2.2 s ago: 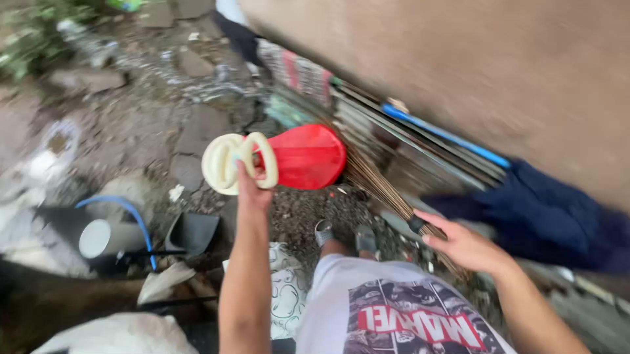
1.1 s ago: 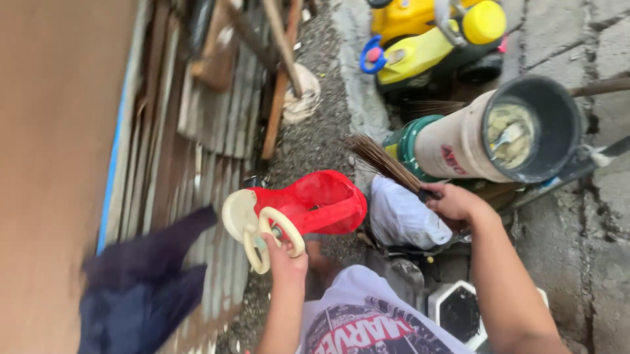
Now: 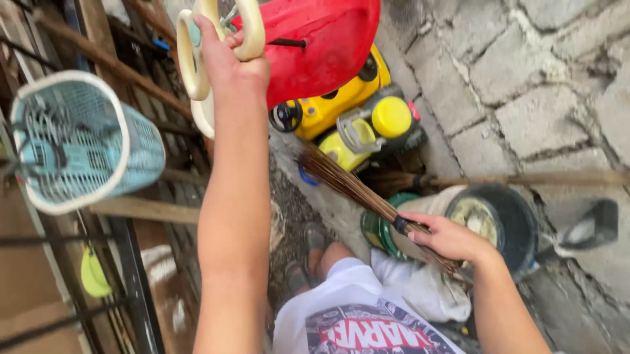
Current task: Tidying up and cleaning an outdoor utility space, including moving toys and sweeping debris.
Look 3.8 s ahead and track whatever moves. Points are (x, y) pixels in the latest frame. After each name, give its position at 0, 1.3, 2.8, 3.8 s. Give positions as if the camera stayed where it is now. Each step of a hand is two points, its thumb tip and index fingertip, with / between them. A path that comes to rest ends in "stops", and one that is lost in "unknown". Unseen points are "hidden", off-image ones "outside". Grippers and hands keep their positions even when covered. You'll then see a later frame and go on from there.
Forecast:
red and cream ride-on swing car: (290, 54) outside outside (317, 2)
brown stick broom: (374, 205) (316, 49) (322, 21) (322, 49)
left hand: (188, 19)/(225, 18) outside outside outside
right hand: (411, 237)/(399, 216) (331, 55)/(333, 53) (328, 41)/(337, 36) (326, 68)/(335, 59)

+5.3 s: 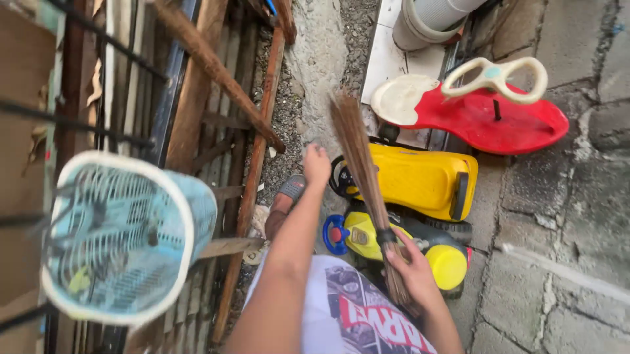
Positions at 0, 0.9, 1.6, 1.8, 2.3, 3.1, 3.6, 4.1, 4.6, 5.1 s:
brown stick broom: (372, 197) (336, 246) (284, 239) (274, 244) (333, 290) outside outside outside outside outside
light blue plastic basket: (128, 236) (128, 236) (159, 280) (161, 351) outside outside outside outside outside outside
left hand: (323, 150)/(317, 146) (238, 279)/(228, 269) outside/(182, 340) outside unknown
right hand: (390, 257)/(397, 231) (342, 280)/(348, 257) (291, 285)/(289, 251) (264, 287)/(268, 243) outside/(293, 309) outside outside outside outside outside

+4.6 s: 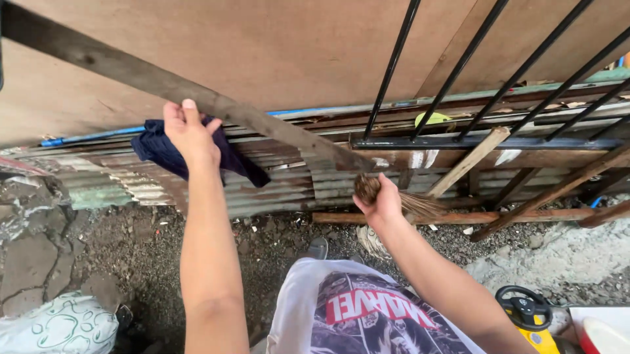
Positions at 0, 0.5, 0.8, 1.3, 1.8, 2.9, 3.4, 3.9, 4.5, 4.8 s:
brown stick broom: (392, 197) (357, 179) (354, 179) (370, 183) (352, 158) (359, 201) (348, 216) (268, 229) (230, 199) (236, 191)
light blue plastic basket: (294, 100) (182, 117) (126, 125) (221, 113) (259, 76) (312, 100) (323, 104) stops
long weathered wooden plank: (197, 98) (198, 103) (255, 97) (358, 87) (392, 92) stops
left hand: (189, 100)/(191, 101) (118, 111)/(119, 112) (232, 105)/(233, 111) (339, 98)/(338, 103) (293, 92)/(284, 80) (294, 96)/(299, 95) (312, 187)/(305, 179) (265, 214)/(264, 214) (190, 123)/(183, 115) (191, 118)/(191, 118)
right hand: (382, 174)/(372, 174) (366, 165)/(361, 166) (362, 166)/(356, 166) (380, 174)/(375, 173) (362, 153)/(355, 150) (363, 198)/(358, 195) (352, 215)/(343, 210) (266, 222)/(262, 219) (232, 208)/(241, 202) (235, 201)/(244, 195)

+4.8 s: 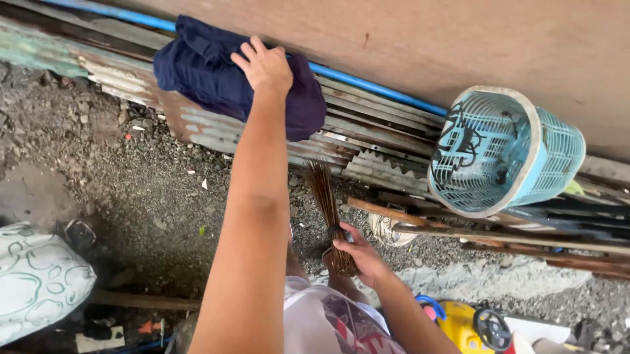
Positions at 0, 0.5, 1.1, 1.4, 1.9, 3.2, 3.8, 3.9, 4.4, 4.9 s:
brown stick broom: (332, 218) (346, 224) (425, 288) outside outside outside outside outside outside outside
navy and purple garment: (239, 79) (257, 83) (377, 224) (471, 293) outside outside outside outside outside outside
left hand: (278, 56)/(274, 54) (263, 66)/(261, 60) (406, 252)/(401, 246) (485, 320)/(482, 316) outside outside outside outside outside outside
right hand: (337, 243)/(339, 224) (350, 251)/(350, 230) (444, 322)/(434, 293) outside outside outside outside outside outside outside

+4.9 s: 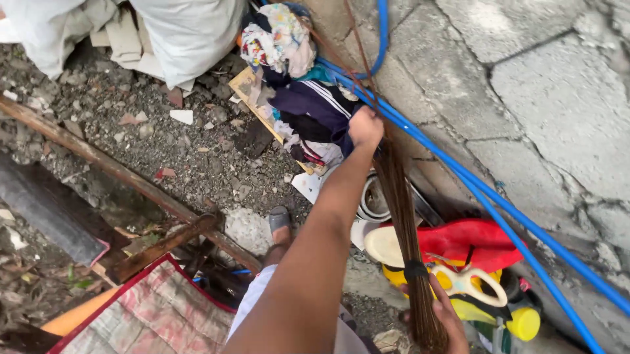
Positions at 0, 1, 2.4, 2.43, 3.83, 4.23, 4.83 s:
brown stick broom: (408, 241) (258, 247) outside outside outside outside outside
gray towel: (49, 213) (49, 213) outside outside outside outside outside
left hand: (377, 115)/(373, 114) (161, 259)/(164, 255) outside outside outside outside outside
right hand: (439, 302)/(432, 275) (304, 258)/(289, 237) outside outside outside outside outside

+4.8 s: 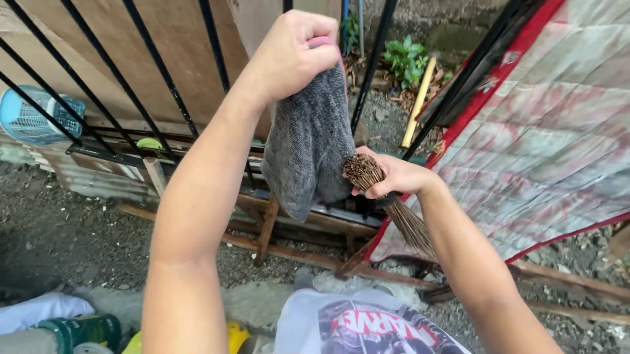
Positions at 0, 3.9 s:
gray towel: (309, 138) (409, 85)

